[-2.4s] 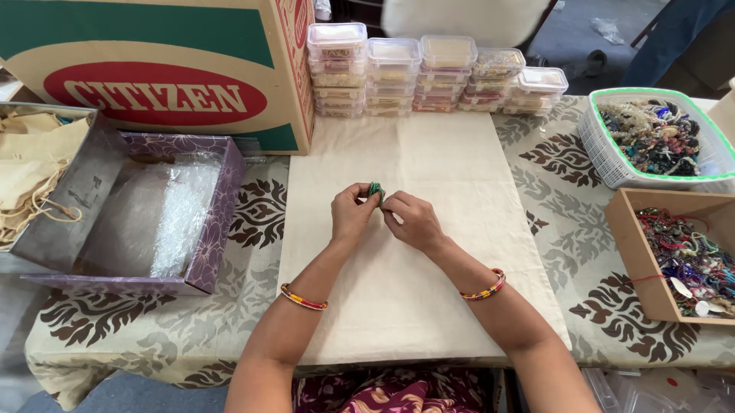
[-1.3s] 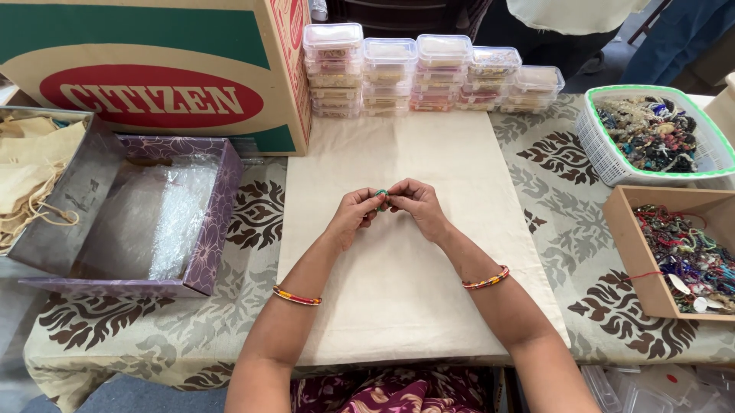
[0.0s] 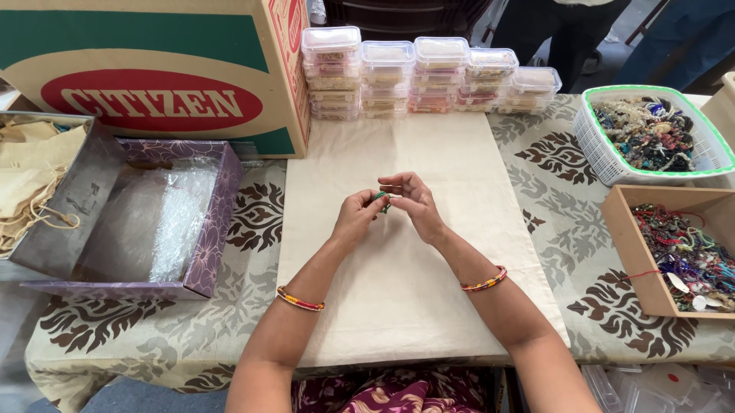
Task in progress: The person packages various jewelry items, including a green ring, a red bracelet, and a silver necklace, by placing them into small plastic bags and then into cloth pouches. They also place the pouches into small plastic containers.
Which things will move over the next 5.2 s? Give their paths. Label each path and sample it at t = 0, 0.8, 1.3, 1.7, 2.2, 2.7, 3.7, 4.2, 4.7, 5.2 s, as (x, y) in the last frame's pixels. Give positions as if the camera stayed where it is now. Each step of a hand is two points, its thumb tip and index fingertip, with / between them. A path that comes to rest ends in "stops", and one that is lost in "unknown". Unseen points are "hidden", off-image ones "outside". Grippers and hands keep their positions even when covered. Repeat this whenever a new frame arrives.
green beaded jewelry piece: (381, 200) (382, 200) (385, 200) (385, 200) (387, 199) (386, 199) (387, 199) (389, 200) (393, 199) (398, 187)
small clear plastic bag: hidden hidden hidden hidden hidden hidden hidden (126, 234) (229, 149) (370, 205)
left hand: (384, 197)/(388, 202) (348, 165)/(334, 154) (177, 188)/(189, 174) (179, 195)/(177, 173) (152, 189)/(150, 183) (174, 191)/(174, 186) (165, 188)/(170, 179) (171, 196)/(159, 194) (220, 138)/(218, 136) (368, 179)/(375, 169)
right hand: (393, 199)/(389, 182) (385, 198)/(389, 194) (386, 197)/(390, 193) (387, 197)/(390, 193) (387, 196)/(390, 192) (386, 197)/(390, 192) (388, 197)/(392, 193) (391, 197)/(393, 193) (393, 196)/(396, 192) (401, 185)/(406, 182)

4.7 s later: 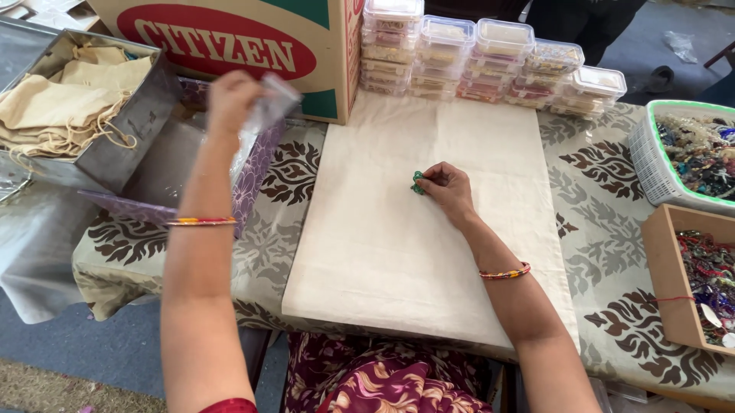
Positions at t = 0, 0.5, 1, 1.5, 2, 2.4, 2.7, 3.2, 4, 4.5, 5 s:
green beaded jewelry piece: (418, 182) (426, 172) (424, 170) (404, 181) (397, 183) (393, 179) (393, 171) (397, 175) (398, 172) (399, 171) (403, 185)
small clear plastic bag: (269, 106) (394, 185) (402, 191) (406, 169) (398, 175) (394, 177) (394, 173) (398, 175) (394, 174) (400, 173) (407, 173)
left hand: (262, 94)/(261, 91) (397, 159)/(406, 150) (406, 193)/(398, 181) (395, 171)/(386, 160) (391, 170)/(401, 165) (400, 188)/(408, 175) (398, 182)/(410, 168) (393, 177)/(409, 166) (397, 181)/(415, 165) (390, 176)/(403, 161) (404, 162)/(403, 142)
right hand: (419, 180)/(423, 177) (429, 170)/(434, 168) (426, 169)/(432, 167) (404, 185)/(402, 173) (403, 186)/(400, 181) (404, 184)/(400, 181) (399, 191)/(396, 178) (407, 183)/(409, 178) (402, 193)/(399, 176) (402, 179)/(405, 155) (420, 169)/(425, 160)

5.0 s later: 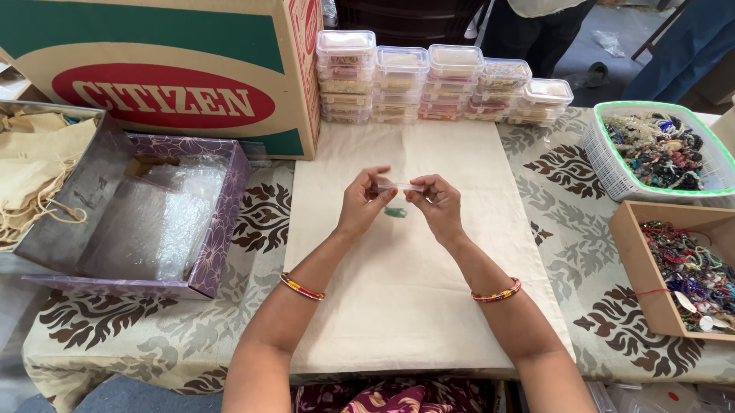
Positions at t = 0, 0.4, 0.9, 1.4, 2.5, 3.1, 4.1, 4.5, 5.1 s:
green beaded jewelry piece: (395, 212) (392, 211) (390, 212) (389, 214) (390, 193) (397, 227) (392, 214) (389, 214) (395, 208)
small clear plastic bag: (397, 200) (394, 198) (394, 201) (395, 202) (393, 192) (397, 223) (397, 203) (393, 206) (397, 200)
left hand: (393, 189)/(389, 170) (391, 189)/(395, 190) (390, 188)/(394, 187) (394, 196)/(397, 195) (380, 189)/(388, 188) (388, 224)/(388, 213) (392, 203)/(393, 196) (387, 203)/(390, 197) (392, 198)/(393, 193)
right hand: (409, 194)/(413, 184) (412, 188)/(412, 188) (412, 191)/(413, 192) (408, 194)/(409, 185) (402, 197)/(406, 194) (393, 214)/(394, 207) (398, 204)/(398, 197) (401, 207)/(397, 197) (399, 199)/(398, 195)

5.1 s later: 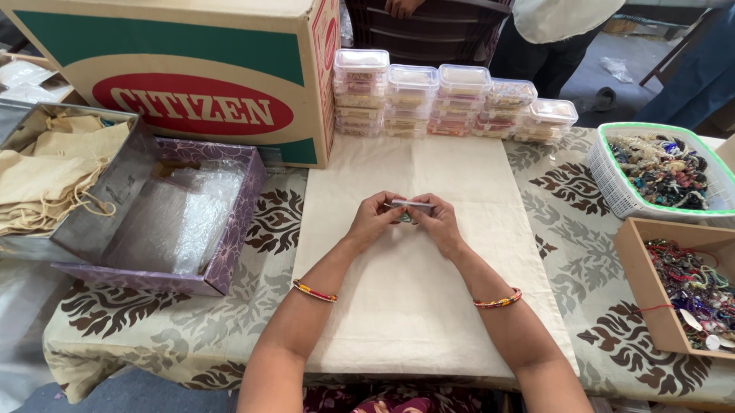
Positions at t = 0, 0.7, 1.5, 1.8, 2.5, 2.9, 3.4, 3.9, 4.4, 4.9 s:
small clear plastic bag: (408, 209) (403, 209) (396, 211) (393, 216) (394, 217) (395, 217) (409, 200) (402, 202) hidden hidden
beige cloth drawstring pouch: (44, 179) (44, 179) (44, 179) (44, 179) (38, 108) (361, 148) (381, 178) (395, 186) (389, 183) (387, 180)
left hand: (403, 207)/(404, 202) (395, 205)/(397, 201) (385, 209)/(396, 189) (222, 117)/(219, 100) (19, 99)/(9, 105) (362, 179)/(367, 173) (385, 205)/(387, 200) (400, 209)/(396, 200) (395, 211)/(405, 192) (389, 209)/(406, 196)
right hand: (410, 208)/(409, 205) (409, 211)/(405, 203) (406, 214)/(407, 209) (402, 223)/(399, 217) (402, 224)/(396, 216) (403, 222)/(396, 216) (411, 203)/(411, 194) (412, 205)/(413, 201) (406, 211)/(406, 208) (389, 231)/(392, 210)

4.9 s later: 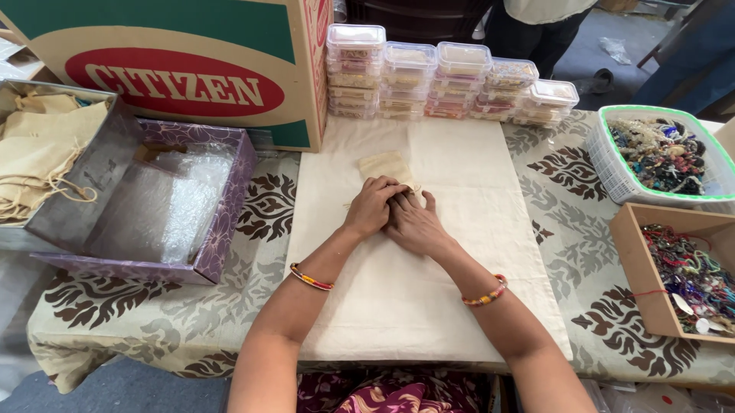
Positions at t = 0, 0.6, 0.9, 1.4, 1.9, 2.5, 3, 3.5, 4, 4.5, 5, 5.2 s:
beige cloth drawstring pouch: (386, 172) (385, 167) (388, 167) (387, 175) (390, 178) (391, 187) (398, 184) (395, 191) (401, 193) (396, 192) (398, 193) (392, 194)
left hand: (387, 200)/(405, 187) (383, 202)/(405, 187) (378, 196)/(394, 176) (370, 209)/(359, 179) (367, 196)/(362, 192) (356, 190)/(352, 185) (326, 186)/(324, 188) (355, 179)/(353, 179) (405, 180)/(413, 162) (379, 212)/(391, 166) (391, 212)/(406, 184) (384, 215)/(399, 184)
right hand: (387, 223)/(390, 202) (376, 220)/(383, 193) (374, 210)/(377, 187) (409, 208)/(414, 184) (407, 206)/(412, 193) (430, 208)/(434, 199) (466, 211)/(467, 208) (427, 174)/(437, 172) (437, 165)/(436, 162) (400, 212)/(396, 177) (417, 195)/(413, 191) (404, 186)/(402, 180)

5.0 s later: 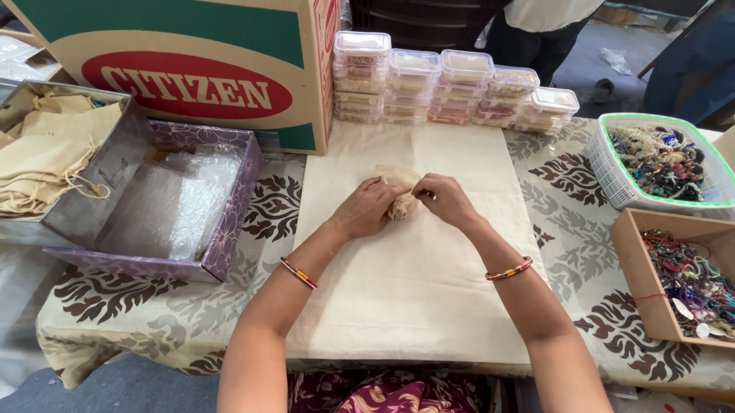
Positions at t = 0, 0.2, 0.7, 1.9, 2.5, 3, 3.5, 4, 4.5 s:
beige cloth drawstring pouch: (400, 193) (394, 193) (396, 196) (405, 205) (397, 210) (400, 210) (402, 207) (375, 167) (375, 158)
clear plastic container with red dot: hidden hidden hidden hidden hidden hidden hidden (461, 204) (400, 192)
left hand: (392, 212)/(408, 184) (386, 215)/(400, 184) (389, 212)/(391, 180) (404, 215)/(403, 186) (402, 208)/(393, 194) (392, 202)/(393, 198) (395, 199)/(406, 189) (369, 184)/(375, 179) (405, 217)/(381, 165)
right hand: (418, 196)/(414, 192) (405, 187)/(403, 181) (405, 212)/(401, 202) (440, 223)/(452, 183) (688, 289)/(721, 247) (690, 357)/(716, 330) unknown

